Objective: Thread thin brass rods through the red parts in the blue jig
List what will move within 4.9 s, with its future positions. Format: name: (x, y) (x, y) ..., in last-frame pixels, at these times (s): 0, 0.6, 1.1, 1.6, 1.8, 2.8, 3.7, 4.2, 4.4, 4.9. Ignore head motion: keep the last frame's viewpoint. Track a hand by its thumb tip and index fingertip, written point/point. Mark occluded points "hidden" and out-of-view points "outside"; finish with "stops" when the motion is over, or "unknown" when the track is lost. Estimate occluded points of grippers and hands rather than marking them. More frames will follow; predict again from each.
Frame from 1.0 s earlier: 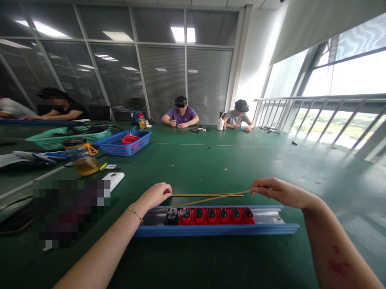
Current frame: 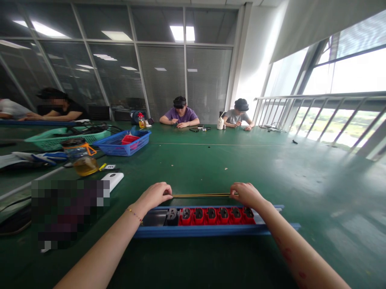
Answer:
thin brass rod: (203, 194) (203, 196) (205, 187) (208, 209) (207, 209) (205, 209) (207, 194) (204, 193) stops
thin brass rod: (203, 195) (203, 196) (205, 187) (208, 211) (207, 211) (205, 212) (203, 211) (204, 210) (204, 210) (228, 189)
thin brass rod: (203, 196) (203, 197) (205, 188) (208, 212) (206, 212) (205, 213) (201, 213) stops
left hand: (173, 196)/(171, 197) (167, 197)/(171, 199) (170, 188)/(171, 186) (172, 209)/(171, 214) (171, 208)/(171, 210) (171, 210)/(172, 210) (159, 183)/(162, 181) (169, 187)/(169, 190) (171, 193)/(170, 195) (170, 193)/(171, 195)
right hand: (233, 194)/(233, 196) (236, 198)/(231, 196) (245, 194)/(237, 193) (248, 205)/(247, 210) (246, 207)/(248, 210) (247, 206)/(250, 209) (250, 204)/(247, 204) (254, 211)/(255, 217) (255, 207)/(255, 213) (273, 186)/(272, 192)

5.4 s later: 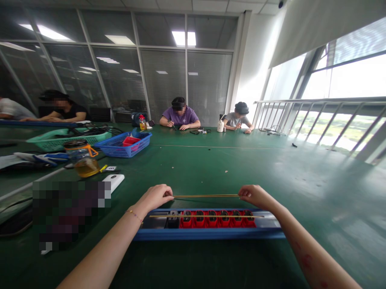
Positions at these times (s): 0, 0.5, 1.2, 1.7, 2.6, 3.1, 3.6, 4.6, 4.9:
thin brass rod: (205, 196) (205, 196) (206, 195) (205, 195) (203, 198) (205, 188) (210, 206) (210, 211) (208, 211)
thin brass rod: (207, 195) (205, 196) (207, 196) (206, 196) (203, 199) (205, 189) (210, 208) (210, 214) (208, 213)
thin brass rod: (204, 216) (204, 216) (202, 212) (213, 198) (203, 199) (204, 189) (209, 209) (209, 215) (208, 216)
left hand: (174, 196)/(172, 198) (172, 196)/(172, 198) (171, 196)/(171, 198) (173, 195)/(171, 198) (170, 197)/(173, 199) (171, 190)/(172, 192) (170, 203)/(170, 206) (173, 208)/(174, 212) (173, 209)/(174, 210)
right hand: (242, 197)/(240, 197) (241, 195)/(238, 196) (255, 208)/(252, 211) (251, 197)/(250, 200) (238, 199)/(230, 197) (243, 193)/(236, 194) (252, 207)/(244, 204) (251, 208)/(250, 213) (253, 208)/(251, 207)

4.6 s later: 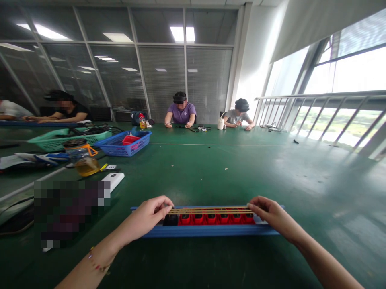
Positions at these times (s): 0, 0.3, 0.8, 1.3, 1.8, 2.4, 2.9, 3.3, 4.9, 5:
thin brass rod: (208, 209) (206, 208) (204, 207) (208, 196) (204, 193) (207, 197) (204, 198) (203, 198) (208, 197) (206, 198)
thin brass rod: (208, 211) (206, 211) (202, 210) (202, 210) (200, 210) (223, 186) (205, 196) stops
thin brass rod: (208, 213) (206, 213) (200, 213) (200, 213) (200, 213) (200, 213) (200, 213) (200, 213) (211, 198) (206, 198)
left hand: (171, 206)/(172, 210) (171, 207)/(173, 208) (169, 207)/(166, 213) (172, 187)/(174, 191) (172, 191)/(173, 193) (172, 197)/(171, 198) (176, 196)/(172, 199) (175, 198)/(173, 199) (178, 197)/(171, 199) (176, 201)/(172, 199)
right hand: (250, 205)/(249, 210) (252, 206)/(250, 204) (245, 205)/(239, 203) (244, 207)/(237, 210) (237, 204)/(237, 210) (260, 187)/(259, 190) (236, 193)/(233, 195) (233, 192)/(227, 195) (254, 195)/(249, 198) (242, 195)/(238, 197)

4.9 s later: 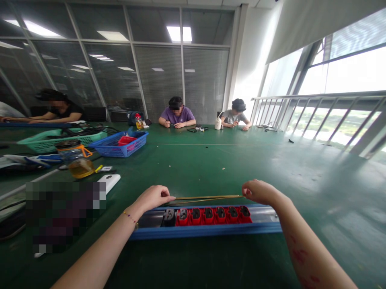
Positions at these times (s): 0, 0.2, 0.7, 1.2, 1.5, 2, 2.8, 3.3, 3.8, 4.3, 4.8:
thin brass rod: (205, 197) (204, 198) (205, 197) (204, 197) (202, 198) (201, 191) (207, 208) (207, 210) (206, 209) stops
thin brass rod: (205, 198) (204, 198) (205, 198) (204, 198) (202, 198) (201, 191) (207, 210) (207, 212) (206, 212) (202, 210) (202, 210)
thin brass rod: (209, 197) (204, 198) (206, 197) (204, 198) (202, 198) (201, 192) (207, 210) (207, 213) (206, 213) (199, 213) (199, 213)
left hand: (175, 198)/(169, 200) (174, 202)/(169, 200) (172, 200)/(169, 200) (172, 200)/(169, 201) (171, 200)/(172, 201) (167, 193)/(170, 195) (173, 206)/(172, 206) (174, 208)/(173, 210) (173, 208)/(172, 211) (177, 205)/(176, 207) (178, 210)/(175, 213)
right hand: (250, 194)/(246, 197) (239, 194)/(235, 197) unknown

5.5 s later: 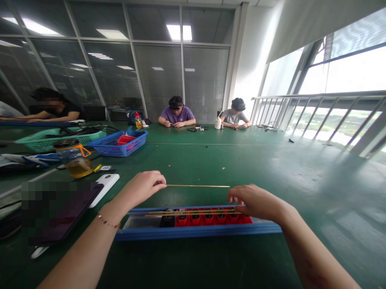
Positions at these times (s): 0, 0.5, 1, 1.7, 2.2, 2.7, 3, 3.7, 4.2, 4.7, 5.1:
thin brass rod: (197, 185) (204, 192) (204, 195) (205, 195) (202, 195) (203, 197) (203, 197) (205, 197) stops
thin brass rod: (199, 211) (199, 210) (204, 204) (204, 197) (202, 198) (203, 198) (203, 198) (205, 198) stops
thin brass rod: (197, 214) (197, 214) (197, 214) (197, 214) (197, 214) (197, 214) (198, 214) (208, 199) stops
left hand: (168, 185)/(165, 188) (174, 194)/(174, 197) (173, 198)/(174, 199) (178, 196)/(174, 200) (175, 199)/(174, 200) stops
right hand: (238, 206)/(231, 204) (239, 206)/(230, 207) (240, 198)/(234, 202) (239, 191)/(235, 195) (228, 190)/(222, 191) (232, 213)/(228, 211) (230, 208)/(228, 213) (240, 192)/(237, 195) (237, 191)/(231, 191) unknown

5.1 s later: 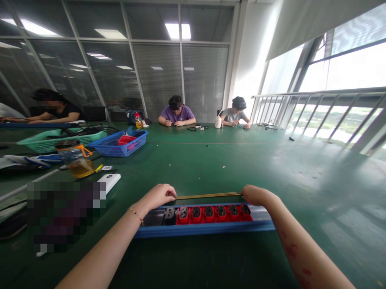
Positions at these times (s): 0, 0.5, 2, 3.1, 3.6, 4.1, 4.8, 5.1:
thin brass rod: (209, 194) (207, 195) (207, 184) (206, 207) (205, 207) (205, 207) (204, 181) (203, 190)
thin brass rod: (209, 195) (207, 196) (207, 185) (206, 209) (205, 210) (201, 209) stops
thin brass rod: (209, 196) (207, 196) (207, 186) (206, 210) (205, 212) (201, 212) stops
left hand: (176, 198)/(176, 199) (176, 198)/(176, 199) (176, 190)/(178, 190) (171, 209)/(168, 208) (173, 211)/(167, 211) (169, 209)/(167, 211) (166, 179)/(165, 180) (170, 185)/(169, 187)
right hand: (245, 197)/(244, 201) (241, 196)/(235, 196) (240, 185)/(237, 185) (244, 209)/(247, 208) (244, 211)/(247, 207) (245, 210)/(244, 204) (249, 197)/(243, 183) (247, 201)/(243, 202)

